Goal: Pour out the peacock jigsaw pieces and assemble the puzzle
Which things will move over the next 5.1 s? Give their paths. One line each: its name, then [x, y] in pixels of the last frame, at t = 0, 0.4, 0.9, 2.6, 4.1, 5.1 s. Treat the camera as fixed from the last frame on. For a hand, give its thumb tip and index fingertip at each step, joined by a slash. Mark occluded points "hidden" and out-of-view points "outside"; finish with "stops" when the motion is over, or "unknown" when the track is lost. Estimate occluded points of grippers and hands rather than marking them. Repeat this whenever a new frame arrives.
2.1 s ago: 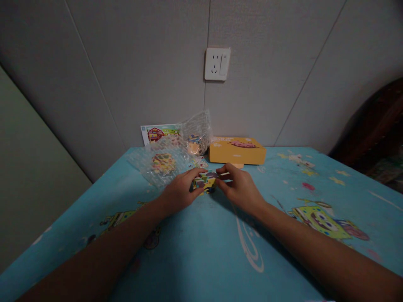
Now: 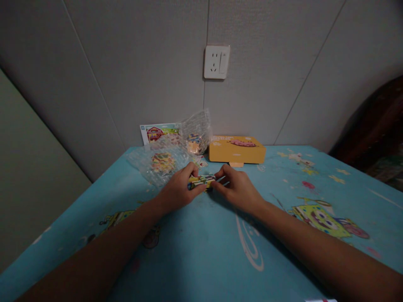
stack of yellow-green puzzle pieces: [205, 181] [204, 184] [205, 182] [228, 167] [207, 164] hidden
clear plastic bag with yellow-green pieces: [160, 163] [160, 163] [160, 163] [197, 172] [201, 174] [294, 120]
left hand: [205, 184]/[198, 179] [197, 169]/[202, 174] [194, 165]/[199, 168] [205, 186]/[209, 176] [210, 193]/[219, 197] [172, 163]/[174, 157]
right hand: [213, 182]/[216, 181] [207, 190]/[206, 185] [207, 188]/[209, 184] [217, 170]/[222, 167] [200, 182]/[191, 176] [293, 75]/[295, 87]

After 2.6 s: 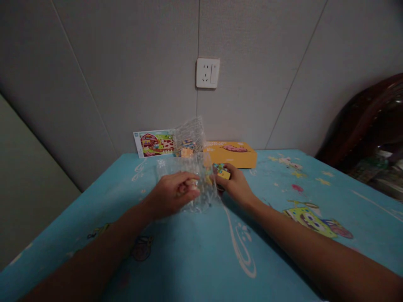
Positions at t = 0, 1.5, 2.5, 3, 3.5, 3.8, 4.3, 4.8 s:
stack of yellow-green puzzle pieces: [220, 174] [198, 172] hidden hidden hidden hidden hidden hidden
clear plastic bag with yellow-green pieces: [189, 180] [192, 183] [275, 128] [269, 142] stops
clear plastic bag with warning print: [190, 140] [190, 140] [190, 140] [188, 143] [188, 188] [192, 197] [196, 210] [193, 200]
pile of purple and teal peacock puzzle pieces: [188, 150] [188, 150] [188, 150] [187, 153] [180, 183] [184, 189] [190, 196] [191, 186]
left hand: [197, 193]/[202, 183] [202, 201]/[210, 205] [166, 170]/[167, 164] [167, 169]/[169, 165] [147, 167]/[149, 162] [172, 170]/[175, 170] [171, 175]/[166, 185] [173, 162]/[169, 167]
right hand: [210, 176]/[215, 173] [192, 190]/[183, 184] [276, 87]/[278, 97] [193, 133]/[199, 130] [212, 186]/[206, 189] [213, 173]/[210, 165] [210, 170]/[211, 179] [218, 160]/[219, 166]

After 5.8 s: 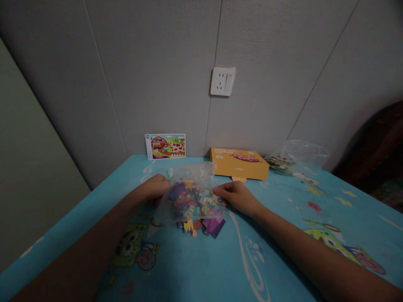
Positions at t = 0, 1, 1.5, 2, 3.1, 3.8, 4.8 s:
clear plastic bag with warning print: [189, 194] [204, 166] [256, 142] [325, 130] [258, 155] [279, 158] [278, 158]
pile of purple and teal peacock puzzle pieces: [196, 206] [203, 202] [207, 207] stops
puzzle reference picture card: [166, 146] [166, 146] [166, 146] [166, 146] [166, 146] [144, 148] [203, 181]
left hand: [173, 192]/[167, 193] [177, 161]/[178, 163] [188, 172]/[191, 172] [192, 182]/[193, 175] [156, 151]/[143, 148] [132, 156]/[140, 155] [177, 164]/[169, 154]
right hand: [214, 189]/[222, 203] [230, 170]/[226, 173] [263, 158]/[263, 164] [314, 156]/[312, 157] [260, 167]/[259, 162] [278, 171]/[278, 171] [240, 186]/[230, 200]

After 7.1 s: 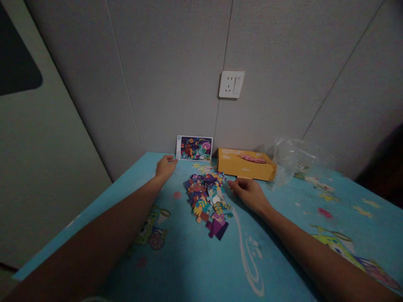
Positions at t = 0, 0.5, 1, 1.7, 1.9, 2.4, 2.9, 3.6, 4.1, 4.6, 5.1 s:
pile of purple and teal peacock puzzle pieces: [208, 201] [211, 198] [211, 197] [207, 196] [209, 194] [211, 192] [210, 194] [210, 191] [205, 188] [204, 190] [209, 193]
left hand: [176, 160]/[172, 157] [213, 215]/[217, 184] [207, 200]/[209, 181] [206, 201]/[208, 179] [207, 216]/[210, 180] [202, 187]/[199, 172] [207, 210]/[209, 182] [204, 209]/[208, 189] [195, 175]/[196, 167] [188, 170]/[186, 161] [204, 221]/[210, 188]
right hand: [228, 181]/[234, 194] [215, 203]/[219, 186] [221, 190]/[221, 188] [210, 240]/[205, 186] [214, 210]/[215, 178] [226, 189]/[232, 177] [219, 196]/[219, 182] [242, 191]/[228, 184] [217, 194]/[216, 184] [233, 185]/[233, 184] [217, 196]/[217, 184]

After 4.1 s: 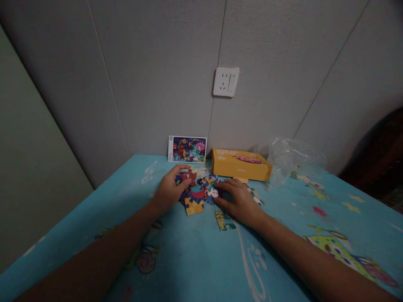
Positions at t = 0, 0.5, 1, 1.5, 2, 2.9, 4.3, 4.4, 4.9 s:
left hand: [190, 179]/[190, 169] [182, 173]/[180, 164] [201, 230]/[206, 192] [202, 214]/[203, 195] [193, 187]/[188, 178] [200, 217]/[204, 201] [193, 188]/[190, 180] [189, 183]/[189, 181] [197, 193]/[197, 180]
right hand: [215, 198]/[213, 187] [231, 187]/[230, 185] [215, 200]/[214, 187] [221, 191]/[223, 183] [218, 196]/[216, 187] [216, 193]/[216, 185] [214, 201]/[213, 186] [218, 197]/[215, 190] [216, 201]/[213, 182]

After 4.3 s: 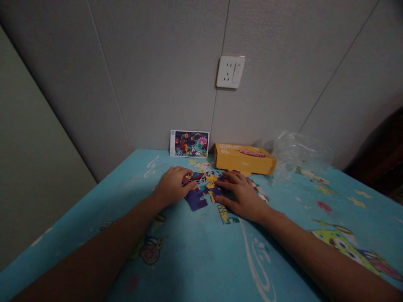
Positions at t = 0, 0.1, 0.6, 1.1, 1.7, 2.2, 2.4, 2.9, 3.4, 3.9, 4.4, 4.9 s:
left hand: [196, 182]/[193, 174] [191, 178]/[191, 175] [200, 187]/[200, 174] [205, 203]/[205, 180] [206, 203]/[205, 181] [205, 202]/[203, 179] [205, 196]/[200, 176] [203, 197]/[196, 173] [205, 204]/[201, 184] [205, 203]/[205, 188] [189, 179]/[186, 171] [198, 191]/[193, 172]
right hand: [217, 195]/[216, 180] [221, 192]/[218, 184] [219, 195]/[215, 177] [220, 193]/[218, 173] [235, 197]/[216, 190] [235, 180]/[229, 172] [234, 179]/[226, 174] [220, 195]/[217, 188] [222, 186]/[220, 173] [232, 181]/[222, 182] [209, 205]/[202, 186] [219, 187]/[215, 183]

